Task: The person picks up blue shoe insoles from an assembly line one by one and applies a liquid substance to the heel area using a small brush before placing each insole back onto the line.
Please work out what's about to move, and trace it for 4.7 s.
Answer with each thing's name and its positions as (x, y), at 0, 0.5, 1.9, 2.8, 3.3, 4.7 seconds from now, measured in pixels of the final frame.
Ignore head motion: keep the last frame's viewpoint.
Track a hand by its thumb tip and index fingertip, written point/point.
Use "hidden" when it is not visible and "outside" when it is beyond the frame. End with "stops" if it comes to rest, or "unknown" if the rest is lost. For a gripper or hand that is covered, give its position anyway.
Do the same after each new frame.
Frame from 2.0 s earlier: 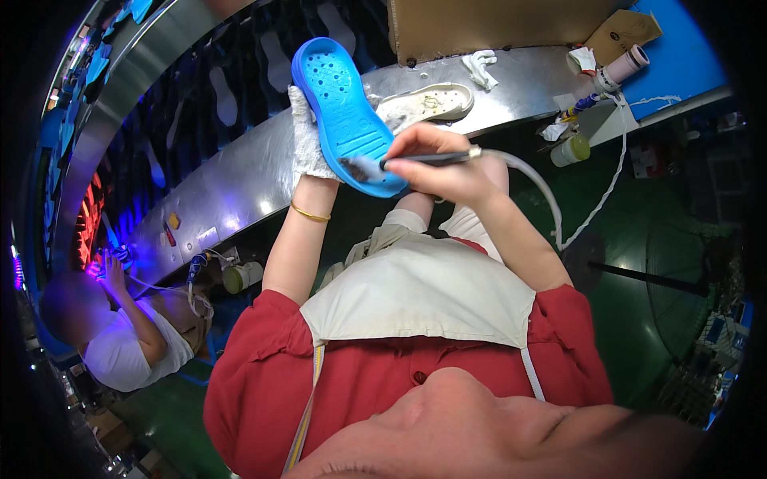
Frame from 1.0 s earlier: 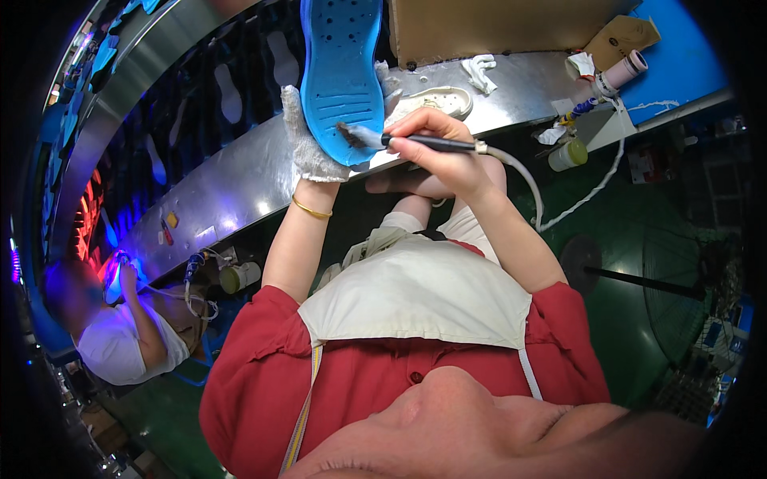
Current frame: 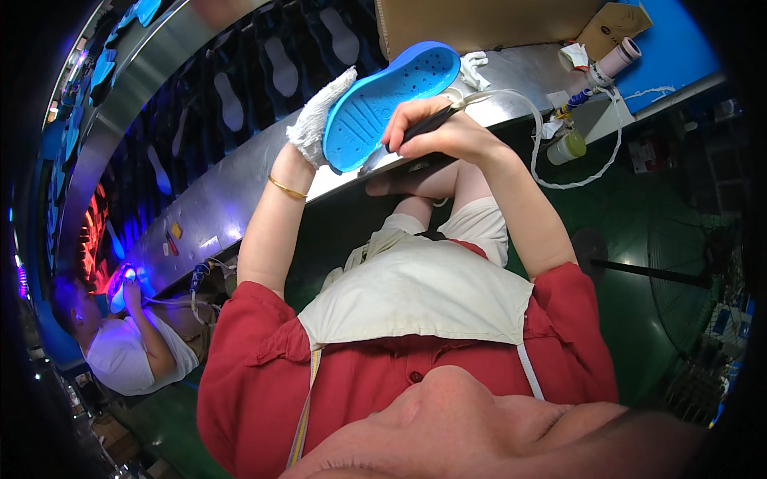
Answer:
blue shoe insole: (383, 103) (387, 111) outside hidden hidden hidden
blue shoe insole: hidden hidden outside (212, 133) (370, 193) (354, 156)
black-handled brush with feed tube: (413, 132) (436, 116) (475, 98) (446, 118) (426, 133) (423, 180)
left hand: (347, 72)/(378, 91) (358, 77)/(390, 99) outside (95, 132)/(131, 114) (311, 143)/(373, 127) (302, 152)/(363, 130)
right hand: (406, 156)/(400, 150) (427, 139)/(423, 133) (457, 104)/(457, 92) (430, 123)/(434, 109) (409, 137)/(420, 121) (403, 182)/(403, 173)

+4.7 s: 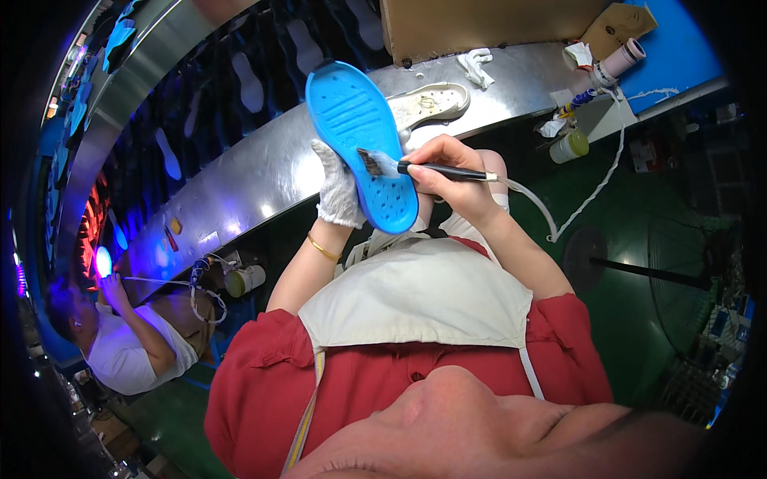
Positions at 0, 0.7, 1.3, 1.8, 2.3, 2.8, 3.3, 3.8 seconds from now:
blue shoe insole: (363, 146) (290, 100) (348, 81) (355, 99) (322, 83) (363, 141) (367, 135) (342, 121)
black-handled brush with feed tube: (431, 170) (416, 151) (412, 146) (405, 126) (430, 112) (422, 97) (405, 154) (412, 156)
left hand: (311, 141)/(372, 122) (237, 142)/(316, 62) (286, 88)/(360, 65) (338, 55)/(374, 83) (286, 63)/(338, 65) (327, 121)/(371, 106) (327, 115)/(374, 106) (288, 106)/(344, 82)
right hand: (412, 172)/(412, 163) (405, 156)/(403, 146) (409, 167)/(401, 160) (399, 148)/(395, 144) (424, 130)/(422, 123) (407, 97)/(413, 89) (387, 154)/(385, 133) (395, 165)/(393, 147)

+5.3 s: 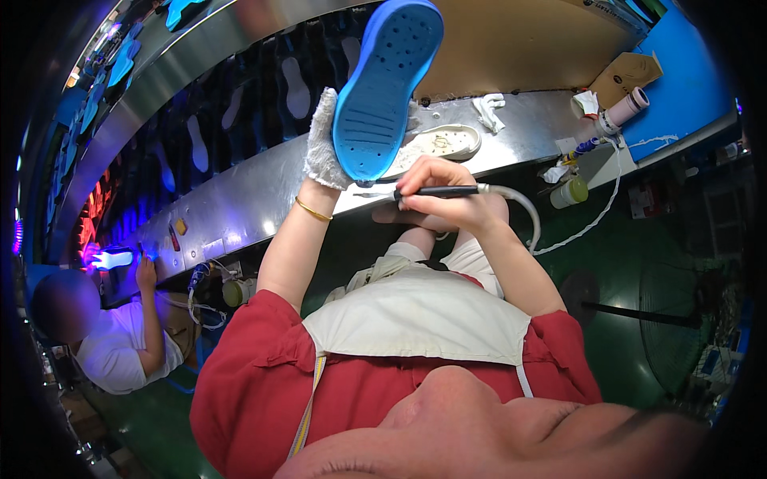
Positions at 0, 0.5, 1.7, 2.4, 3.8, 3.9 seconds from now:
blue shoe insole: (383, 90) (408, 118) (400, 133) outside outside outside
blue shoe insole: (183, 10) (183, 10) (183, 10) (183, 10) (353, 229) (355, 227)
black-handled brush with feed tube: (423, 192) (423, 165) (449, 159) (504, 101) (469, 172) (466, 172)
left hand: (321, 89)/(389, 85) (372, 89)/(400, 112) (348, 118)/(399, 120) outside (300, 155)/(369, 161) (303, 164)/(373, 168)
right hand: (409, 199)/(407, 191) (418, 184)/(413, 178) (437, 169)/(434, 161) (487, 102)/(485, 94) (451, 171)/(460, 158) (446, 173)/(456, 159)

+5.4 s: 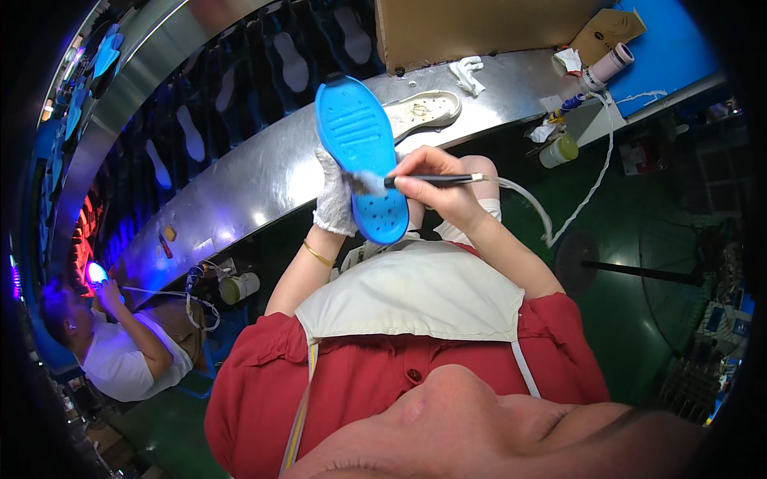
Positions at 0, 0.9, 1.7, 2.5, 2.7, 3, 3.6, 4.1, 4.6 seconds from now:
blue shoe insole: (363, 159) (287, 108) (358, 108) (307, 74) (307, 126) (370, 156) (352, 139) (333, 127) (338, 92)
black-handled brush with feed tube: (416, 181) (398, 173) (394, 157) (424, 118) (417, 120) (420, 113) (400, 159) (390, 186) (392, 173)
left hand: (323, 149)/(376, 144) (235, 148)/(316, 74) (343, 74)/(368, 96) (276, 70)/(318, 74) (273, 99)/(321, 96) (330, 133)/(372, 119) (303, 117)/(344, 103) (283, 104)/(332, 89) (304, 120)/(341, 101)
right hand: (399, 183)/(400, 175) (386, 174)/(387, 165) (389, 172)/(384, 169) (416, 135)/(413, 125) (407, 128)/(407, 113) (399, 120)/(404, 108) (385, 169)/(384, 153) (377, 189)/(377, 177) (377, 173)/(380, 166)

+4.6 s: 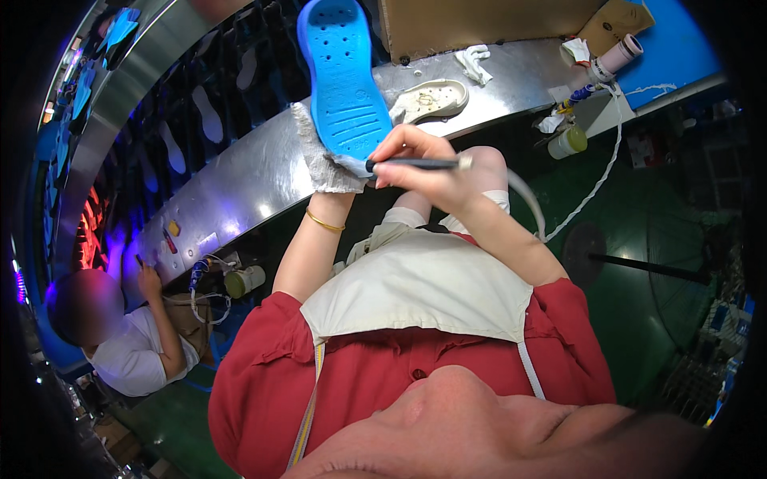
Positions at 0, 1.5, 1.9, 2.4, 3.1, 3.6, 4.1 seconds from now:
blue shoe insole: (344, 81) (344, 72) (374, 89) (382, 107) (371, 103) (349, 97) outside
black-handled brush with feed tube: (399, 164) (409, 136) (405, 137) (418, 113) (445, 78) (450, 94) (464, 86)
left hand: (309, 110)/(347, 91) (289, 69)/(340, 64) (327, 62)/(360, 78) (350, 69)/(375, 92) (318, 93)/(381, 92) (299, 100)/(358, 92) outside
right hand: (384, 164)/(386, 156) (395, 149)/(393, 134) (394, 157)/(387, 151) (415, 140)/(411, 131) (428, 86)/(429, 74) (434, 102)/(435, 96) (448, 99)/(451, 84)

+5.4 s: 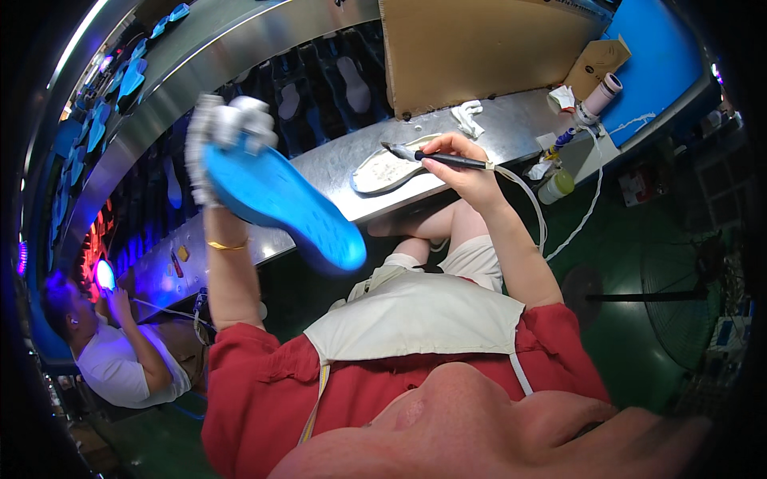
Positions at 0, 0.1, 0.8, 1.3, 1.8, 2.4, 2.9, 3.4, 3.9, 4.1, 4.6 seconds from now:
blue shoe insole: (285, 206) (325, 243) (391, 212) (371, 215) (383, 221) (318, 157) (308, 141) (361, 137) (362, 152) (361, 154) (327, 167)
black-handled brush with feed tube: (439, 157) (437, 165) (405, 177) (401, 204) (421, 225) (393, 208) (399, 197) (405, 192) (403, 176) (408, 159) (419, 156)
left hand: (201, 109)/(214, 160) (265, 135)/(295, 162) (336, 178)/(379, 164) (314, 179)/(360, 172) (342, 200)/(394, 203) (296, 161)/(337, 130) (251, 170)/(329, 111) (318, 122)/(373, 124) (354, 112)/(373, 137) (352, 111)/(372, 135) (291, 138)/(340, 136)
right hand: (423, 164)/(425, 153) (427, 169)/(430, 156) (387, 182)/(395, 165) (386, 213)/(386, 196) (408, 228)/(409, 219) (380, 212)/(382, 203) (395, 195)/(392, 192) (404, 206)/(400, 201) (398, 192)/(394, 189) (404, 179)/(400, 175) (409, 169)/(412, 155)

